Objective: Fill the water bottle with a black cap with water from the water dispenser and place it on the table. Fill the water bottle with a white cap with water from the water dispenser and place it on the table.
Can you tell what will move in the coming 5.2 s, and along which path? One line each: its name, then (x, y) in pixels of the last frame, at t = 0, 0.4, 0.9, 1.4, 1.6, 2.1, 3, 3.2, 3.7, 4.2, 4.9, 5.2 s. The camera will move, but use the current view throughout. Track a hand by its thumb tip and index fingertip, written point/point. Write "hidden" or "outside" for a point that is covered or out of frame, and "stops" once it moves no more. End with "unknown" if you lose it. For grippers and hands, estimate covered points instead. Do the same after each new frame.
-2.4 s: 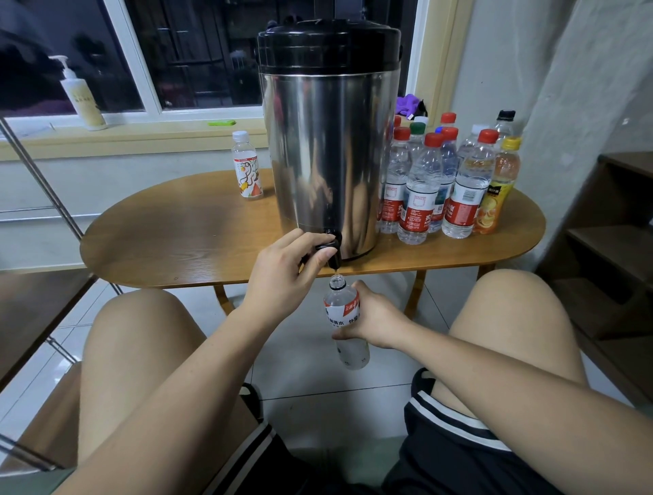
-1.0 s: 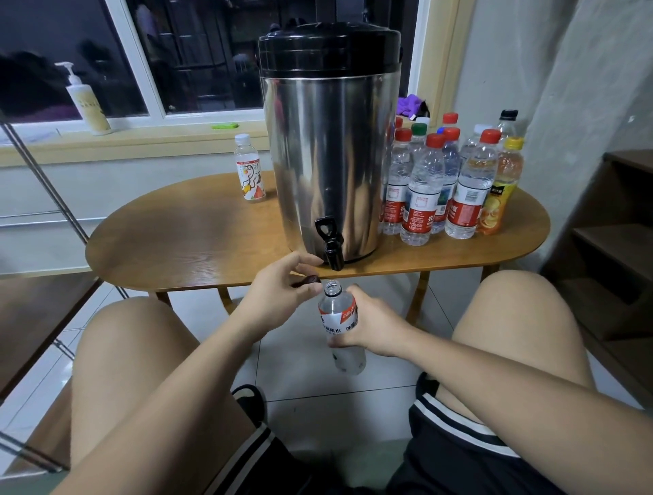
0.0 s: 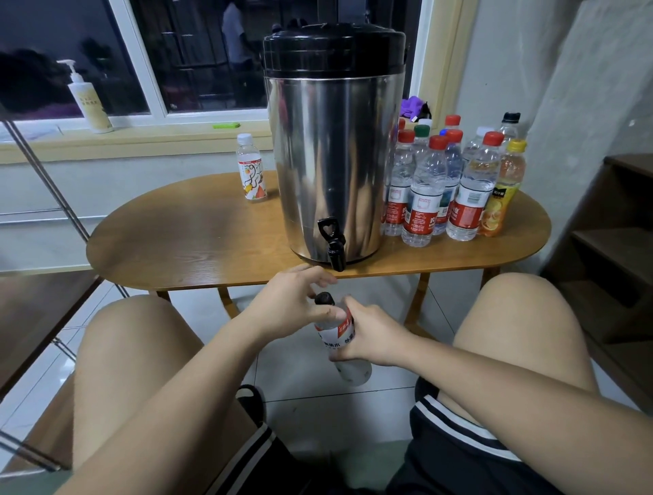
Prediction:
tall white-label bottle: (342, 338) (342, 339) (344, 339) (347, 336) (347, 337) (346, 339) (363, 340) (369, 338) (406, 268) (460, 210) (459, 202) (459, 200)
black bottle cap: (323, 299) (322, 298) (327, 295) (327, 299) (323, 297) (322, 297) (338, 298) (343, 295) (411, 208) (477, 157) (473, 150) (473, 150)
left hand: (343, 312)/(334, 290) (341, 307)/(329, 294) (335, 297)/(326, 294) (330, 309)/(334, 297) (341, 305)/(331, 298) (335, 301)/(323, 299) (343, 305)/(342, 296) (340, 303)/(350, 292) (339, 281)/(341, 277) (336, 280)/(338, 278) (336, 283)/(336, 284) (321, 276)/(320, 278)
right hand: (327, 359)/(338, 318) (330, 360)/(341, 321) (329, 359)/(343, 320) (332, 358)/(345, 317) (333, 360)/(344, 318) (333, 359)/(348, 321) (352, 359)/(359, 321) (360, 356)/(361, 316) (396, 279)/(404, 237) (440, 214)/(469, 190) (438, 215)/(480, 197) (416, 235)/(445, 244)

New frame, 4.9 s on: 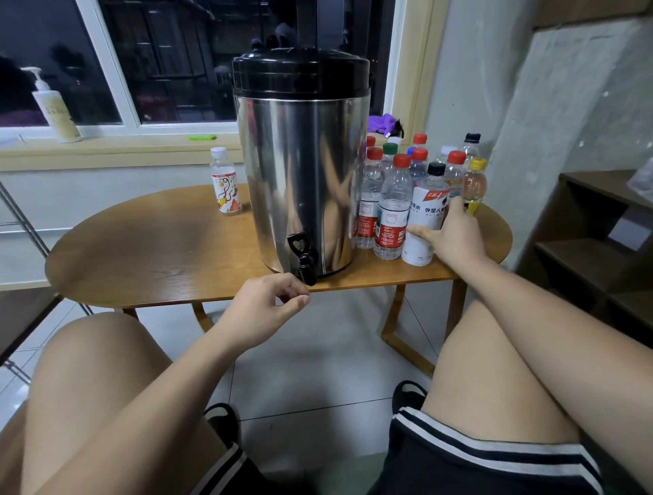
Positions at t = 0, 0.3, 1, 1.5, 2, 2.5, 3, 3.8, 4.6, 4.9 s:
small bottle with colorful label: (225, 182) (225, 182) (225, 182) (225, 182) (224, 182) (206, 191) (243, 299) (302, 346) (314, 338) (319, 335)
white bottle cap: (218, 152) (218, 152) (218, 152) (218, 152) (216, 152) (190, 152) (223, 254) (274, 309) (277, 316) (269, 291)
left hand: (307, 297)/(307, 298) (292, 290)/(291, 292) (238, 230)/(224, 219) (239, 204)/(204, 184) (238, 201)/(215, 192) (226, 213)/(205, 203) (264, 331)/(250, 295) (283, 314)/(291, 292) (289, 319)/(297, 305) (273, 284)/(278, 290)
right hand: (406, 229)/(445, 212) (385, 249)/(413, 257) (277, 324)/(290, 323) (270, 306)/(281, 307) (274, 308)/(285, 310) (268, 318)/(279, 317) (273, 331)/(285, 314) (291, 364)/(299, 327) (304, 362)/(309, 322) (308, 357)/(322, 318)

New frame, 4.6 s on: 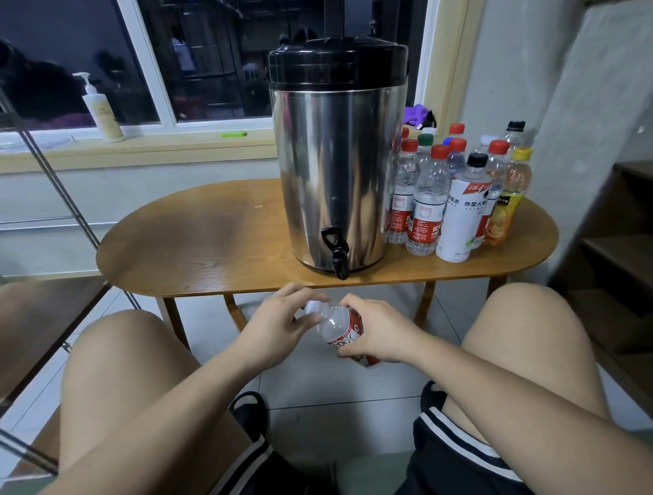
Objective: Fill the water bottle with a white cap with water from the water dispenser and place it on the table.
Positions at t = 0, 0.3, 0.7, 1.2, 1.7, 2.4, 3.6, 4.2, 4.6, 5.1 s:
white bottle cap: (313, 308) (306, 284) hidden hidden hidden hidden hidden hidden hidden hidden
black dispenser tap lever: (332, 238) (332, 238) (332, 238) (332, 239) (338, 246) (337, 247) (338, 253) stops
left hand: (321, 313)/(329, 299) (306, 277)/(311, 283) (310, 224)/(322, 229) (336, 242)/(330, 234) (331, 245)/(323, 246) (340, 254)/(322, 249) (333, 260)/(317, 263) (332, 264)/(317, 266) stops
right hand: (336, 356)/(340, 316) (339, 351)/(353, 313) (335, 341)/(352, 302) (332, 336)/(348, 295) (333, 338)/(348, 292) (332, 339)/(349, 299) (333, 340)/(350, 299) (335, 345)/(352, 305) stops

